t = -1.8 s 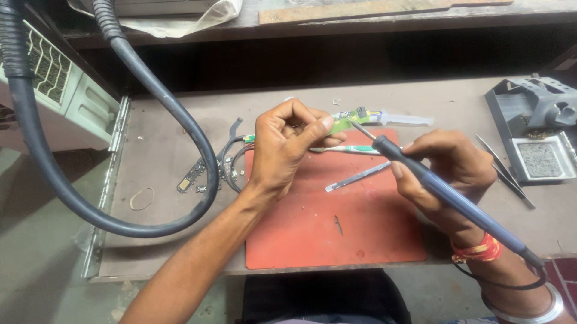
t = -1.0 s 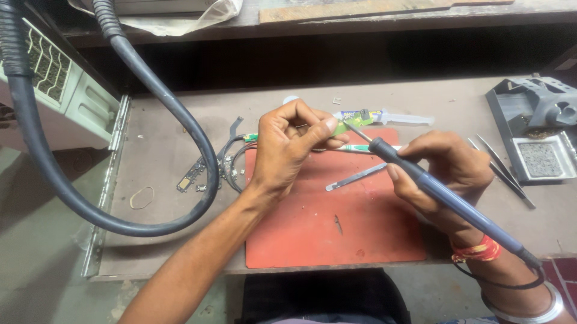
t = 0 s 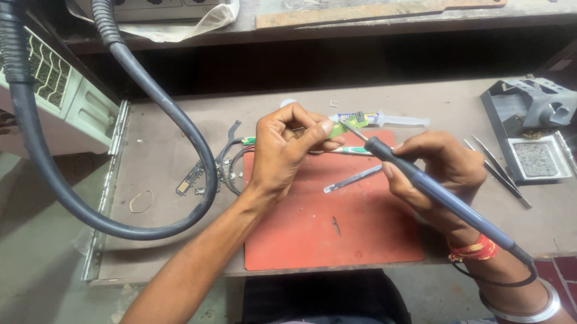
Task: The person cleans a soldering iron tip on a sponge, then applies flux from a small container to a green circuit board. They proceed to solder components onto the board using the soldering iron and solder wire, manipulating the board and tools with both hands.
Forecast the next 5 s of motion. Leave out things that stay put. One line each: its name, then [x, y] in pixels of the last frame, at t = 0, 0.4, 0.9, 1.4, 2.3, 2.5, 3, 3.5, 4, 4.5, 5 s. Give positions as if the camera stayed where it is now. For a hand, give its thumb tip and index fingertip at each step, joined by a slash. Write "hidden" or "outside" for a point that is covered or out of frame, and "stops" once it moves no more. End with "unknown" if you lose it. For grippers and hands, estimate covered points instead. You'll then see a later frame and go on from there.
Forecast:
small green circuit board: [345, 124] [345, 124] [346, 125] [349, 125] [348, 126] [349, 126] [348, 126] [347, 126] [345, 125] [348, 118] [344, 111]
blue soldering iron: [435, 190] [435, 191] [438, 191] [436, 192] [436, 192] [436, 192] [437, 193] [440, 193] [445, 189] stops
left hand: [326, 123]/[318, 131] [326, 123]/[318, 131] [327, 124]/[319, 132] [328, 126]/[320, 133] [328, 125]/[320, 132] [328, 126]/[320, 133] [328, 126]/[320, 132] [328, 125]/[319, 133] [327, 124]/[319, 131] [330, 125]/[321, 127] [330, 128]/[326, 106]
right hand: [390, 163]/[402, 147] [389, 164]/[401, 149] [395, 163]/[406, 147] [391, 164]/[401, 148] [391, 163]/[401, 148] [392, 164]/[403, 148] [392, 165]/[402, 149] [399, 164]/[408, 149] [402, 157]/[414, 146] [410, 154]/[424, 141] [409, 158]/[424, 144]

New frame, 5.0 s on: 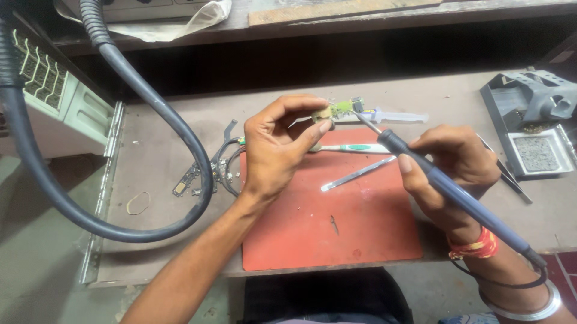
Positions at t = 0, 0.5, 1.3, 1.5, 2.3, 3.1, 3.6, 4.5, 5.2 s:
small green circuit board: [340, 109] [339, 110] [332, 117] [336, 123] stops
blue soldering iron: [446, 186] [439, 188] [458, 178] [457, 180] [451, 187] [449, 186] [448, 189] [446, 190] [440, 194]
left hand: [326, 127]/[322, 104] [326, 127]/[318, 95] [321, 124]/[321, 102] [320, 122]/[325, 116] [323, 124]/[327, 126] [327, 126]/[329, 131] stops
right hand: [407, 156]/[422, 141] [402, 158]/[413, 143] [414, 152]/[421, 142] [414, 153]/[419, 143] [403, 158]/[407, 149] [400, 158]/[404, 147] [397, 158]/[402, 148] [395, 158]/[401, 147] [386, 161]/[396, 150]

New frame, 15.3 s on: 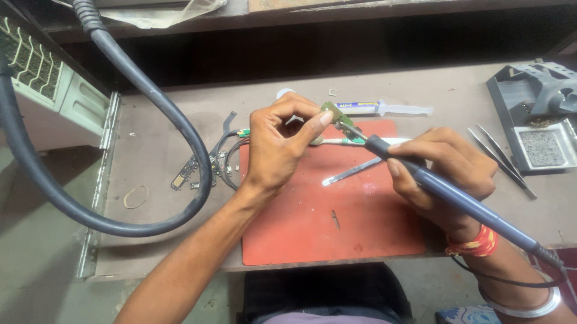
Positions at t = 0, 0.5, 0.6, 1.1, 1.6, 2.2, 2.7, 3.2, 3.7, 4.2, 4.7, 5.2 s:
small green circuit board: [339, 117] [340, 117] [341, 116] [340, 116] [340, 115] [341, 115] [341, 116] [343, 120] [344, 122] [354, 130] stops
blue soldering iron: [444, 190] [444, 190] [442, 189] [444, 190] [447, 192] [445, 191] [448, 192] [454, 189] [458, 182] [411, 159] stops
left hand: [329, 118]/[326, 123] [329, 117]/[328, 122] [329, 117]/[327, 122] [328, 117]/[327, 123] [327, 115]/[328, 121] [328, 115]/[328, 124] [329, 116]/[327, 125] [328, 117]/[326, 128] [326, 117]/[326, 125] [338, 126]/[340, 130] [340, 127]/[341, 134] [347, 143]/[345, 119]
right hand: [394, 153]/[399, 142] [395, 153]/[399, 145] [395, 154]/[400, 144] [396, 154]/[400, 144] [397, 155]/[402, 146] [398, 154]/[403, 144] [397, 154]/[404, 144] [407, 151]/[420, 141] [411, 164]/[411, 127] [361, 161]/[382, 130] [367, 154]/[388, 130] [374, 149]/[388, 129]

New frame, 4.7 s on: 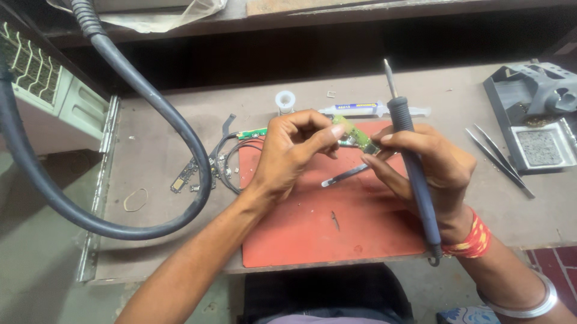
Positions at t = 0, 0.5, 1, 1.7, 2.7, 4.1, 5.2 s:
small green circuit board: [355, 135] [354, 137] [355, 144] [345, 141] [338, 153] [322, 158] [316, 158]
blue soldering iron: [412, 162] [411, 163] [407, 161] [404, 163] [478, 178] [460, 190] [468, 216]
flux syringe with blue label: [377, 110] [377, 110] [377, 110] [377, 110] [377, 110] [377, 110] [366, 117]
left hand: [338, 131]/[339, 137] [345, 146]/[343, 123] [343, 152]/[342, 137] [334, 147]/[332, 137] [322, 154]/[326, 146] [307, 163]/[313, 147] [299, 164]/[305, 146]
right hand: [365, 157]/[385, 133] [372, 152]/[385, 132] [372, 156]/[385, 134] [392, 154]/[386, 131] [476, 159]/[482, 126] [444, 158]/[459, 131] [390, 126]/[385, 121]

